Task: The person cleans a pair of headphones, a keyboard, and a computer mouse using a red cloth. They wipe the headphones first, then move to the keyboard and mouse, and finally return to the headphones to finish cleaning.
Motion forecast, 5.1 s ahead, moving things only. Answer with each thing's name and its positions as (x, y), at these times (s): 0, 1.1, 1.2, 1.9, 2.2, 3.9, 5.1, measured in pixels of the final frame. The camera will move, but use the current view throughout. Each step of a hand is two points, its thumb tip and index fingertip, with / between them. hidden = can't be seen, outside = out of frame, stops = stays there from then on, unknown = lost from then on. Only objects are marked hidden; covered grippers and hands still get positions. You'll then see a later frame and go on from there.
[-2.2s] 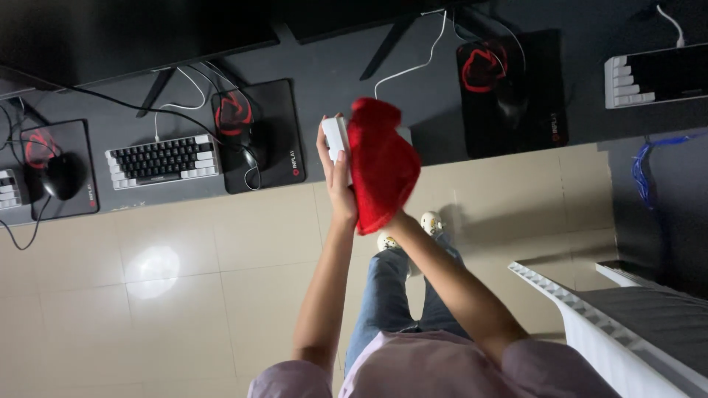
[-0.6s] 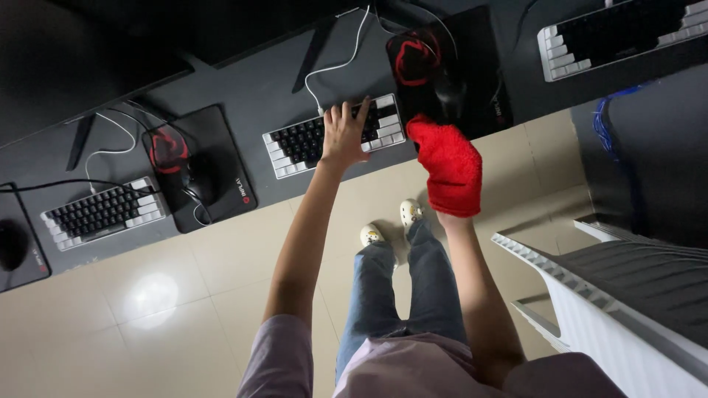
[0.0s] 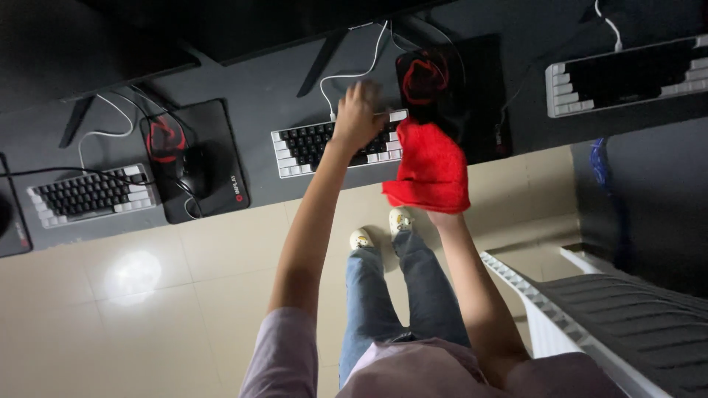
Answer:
red cloth: (430, 168) (376, 93) (374, 100) (367, 113) (374, 107) (405, 136) (416, 151)
black and white keyboard: (338, 144) (338, 144) (338, 144) (338, 144) (338, 144) (358, 108) (286, 105)
black computer mouse: (454, 111) (454, 111) (454, 111) (454, 111) (454, 111) (454, 111) (399, 85)
left hand: (389, 118)/(376, 84) (350, 107)/(346, 103) (346, 100)/(340, 91) (352, 61)/(348, 51) (352, 71)/(353, 68) (341, 151)/(327, 100) (412, 107)/(385, 84)
right hand: (408, 186)/(423, 145) (339, 46)/(350, 46) (335, 60)/(349, 60) (344, 102)/(345, 100) (345, 94)/(344, 90) (394, 133)/(391, 119) (404, 142)/(411, 116)

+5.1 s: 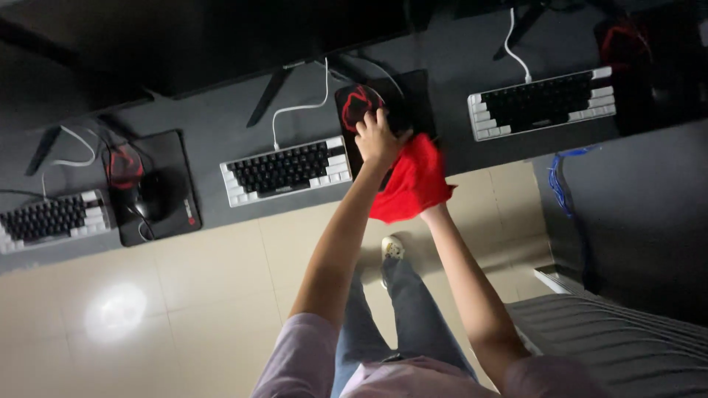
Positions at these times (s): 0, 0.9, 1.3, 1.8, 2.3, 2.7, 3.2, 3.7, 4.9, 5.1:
red cloth: (414, 180) (403, 145) (401, 145) (406, 163) (388, 142) (384, 115) (394, 120) (392, 118) (453, 180) (468, 189)
black computer mouse: (395, 119) (378, 156) (379, 163) (368, 146) (375, 182) (370, 199) (343, 130) (353, 161) (376, 149) (377, 137)
left hand: (411, 133)/(383, 110) (363, 146)/(383, 132) (371, 151)/(385, 142) (368, 153)/(361, 142) (377, 170)/(376, 161) (377, 201)/(377, 180) (349, 123)/(339, 115) (361, 146)/(361, 139) (392, 147)/(379, 135) (393, 133)/(381, 127)
right hand: (402, 171)/(408, 146) (383, 146)/(387, 134) (386, 143)/(393, 126) (387, 161)/(399, 139) (392, 129)/(382, 128) (387, 78)/(377, 81) (381, 112)/(374, 103) (381, 94)/(375, 98) (470, 165)/(464, 153) (442, 184)/(443, 174)

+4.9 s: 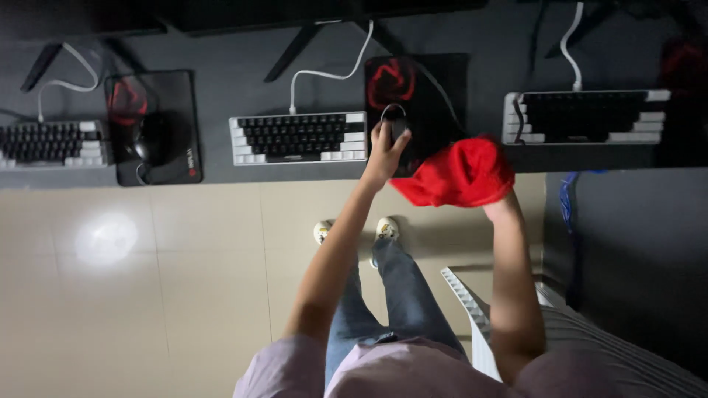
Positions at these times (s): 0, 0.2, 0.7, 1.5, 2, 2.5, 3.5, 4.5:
red cloth: (462, 175) (481, 184) (443, 191) (486, 141) (403, 100) (388, 85) (398, 208) (390, 229)
black computer mouse: (395, 133) (396, 120) (371, 112) (372, 144) stops
left hand: (406, 133)/(393, 119) (407, 119)/(396, 112) (376, 113)/(364, 94) (409, 88)/(398, 87) (383, 122)/(383, 112) (380, 124)/(378, 114) (325, 87)/(331, 89) (332, 156)/(339, 159)
right hand: (483, 161)/(477, 149) (456, 176)/(457, 167) (461, 180)/(450, 165) (512, 124)/(495, 116) (392, 48)/(384, 51) (370, 20)/(364, 28) (399, 195)/(383, 192) (392, 198)/(387, 202)

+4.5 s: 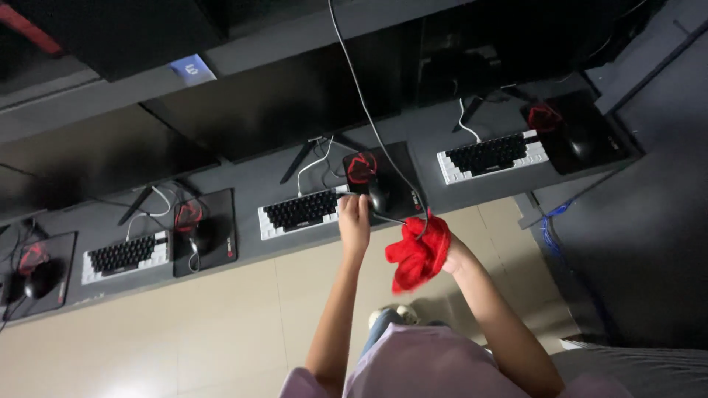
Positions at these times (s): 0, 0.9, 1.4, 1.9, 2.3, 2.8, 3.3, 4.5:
red cloth: (419, 252) (440, 216) (464, 140) (439, 139) (397, 58) (357, 49) (372, 69) (355, 192)
black headphones: hidden hidden hidden hidden outside outside outside (294, 191)
left hand: (361, 197)/(367, 202) (420, 219)/(418, 212) (429, 228)/(426, 220) (432, 187)/(424, 190) (394, 131)/(397, 120) (383, 101)/(377, 98) (339, 124)/(341, 121) (319, 183)/(338, 165)
right hand: (416, 223)/(412, 229) (436, 205)/(434, 193) (475, 117)/(463, 108) (450, 94)/(439, 84) (408, 8)/(391, 8) outside (367, 6)/(353, 4) (365, 221)/(347, 193)

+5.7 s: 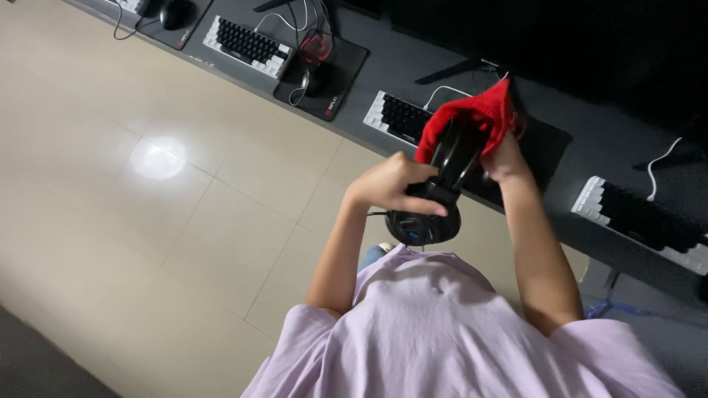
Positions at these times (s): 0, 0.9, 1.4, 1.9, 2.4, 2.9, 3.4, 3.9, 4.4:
red cloth: (473, 115) (514, 181) (450, 179) (478, 207) (414, 228) (431, 250) (422, 212) (408, 225) (419, 235)
black headphones: (440, 186) (508, 111) (450, 115) (486, 144) (488, 175) (483, 190) (477, 145) (475, 184) (478, 201)
left hand: (438, 214)/(424, 191) (461, 168)/(463, 128) (415, 144)/(454, 149) (458, 189)/(462, 162) (466, 219)/(461, 177) (453, 215)/(453, 184) (433, 164)/(427, 140) (424, 187)/(429, 165) (425, 200)/(433, 169)
right hand: (486, 119)/(464, 114) (508, 174)/(509, 159) (412, 205)/(450, 164) (490, 175)/(463, 159) (452, 184)/(431, 167) (448, 190)/(430, 170) (422, 207)/(437, 189) (417, 225)/(417, 207) (432, 228)/(427, 211)

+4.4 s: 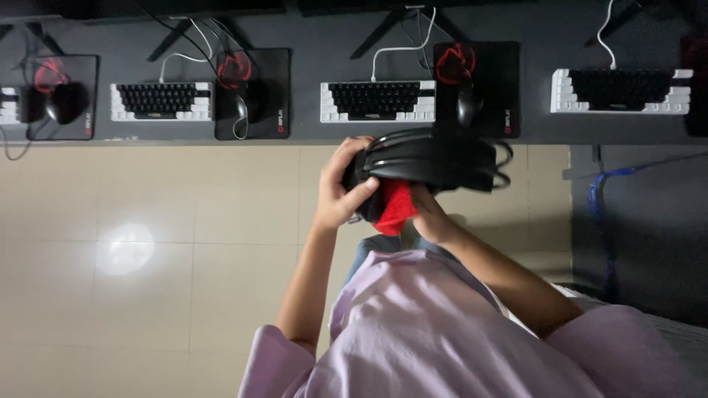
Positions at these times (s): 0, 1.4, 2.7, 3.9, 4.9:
red cloth: (395, 207) (410, 177) (430, 159) (416, 184) (421, 161)
black headphones: (423, 166) (418, 123) (449, 130) (453, 129) (432, 101)
left hand: (377, 182)/(369, 148) (362, 136)/(400, 130) (426, 168)/(412, 120) (414, 158)/(414, 113) (395, 119)/(396, 103)
right hand: (403, 194)/(391, 179) (485, 123)/(463, 122) (422, 133)/(410, 92) (440, 131)/(424, 126) (429, 135)/(417, 126)

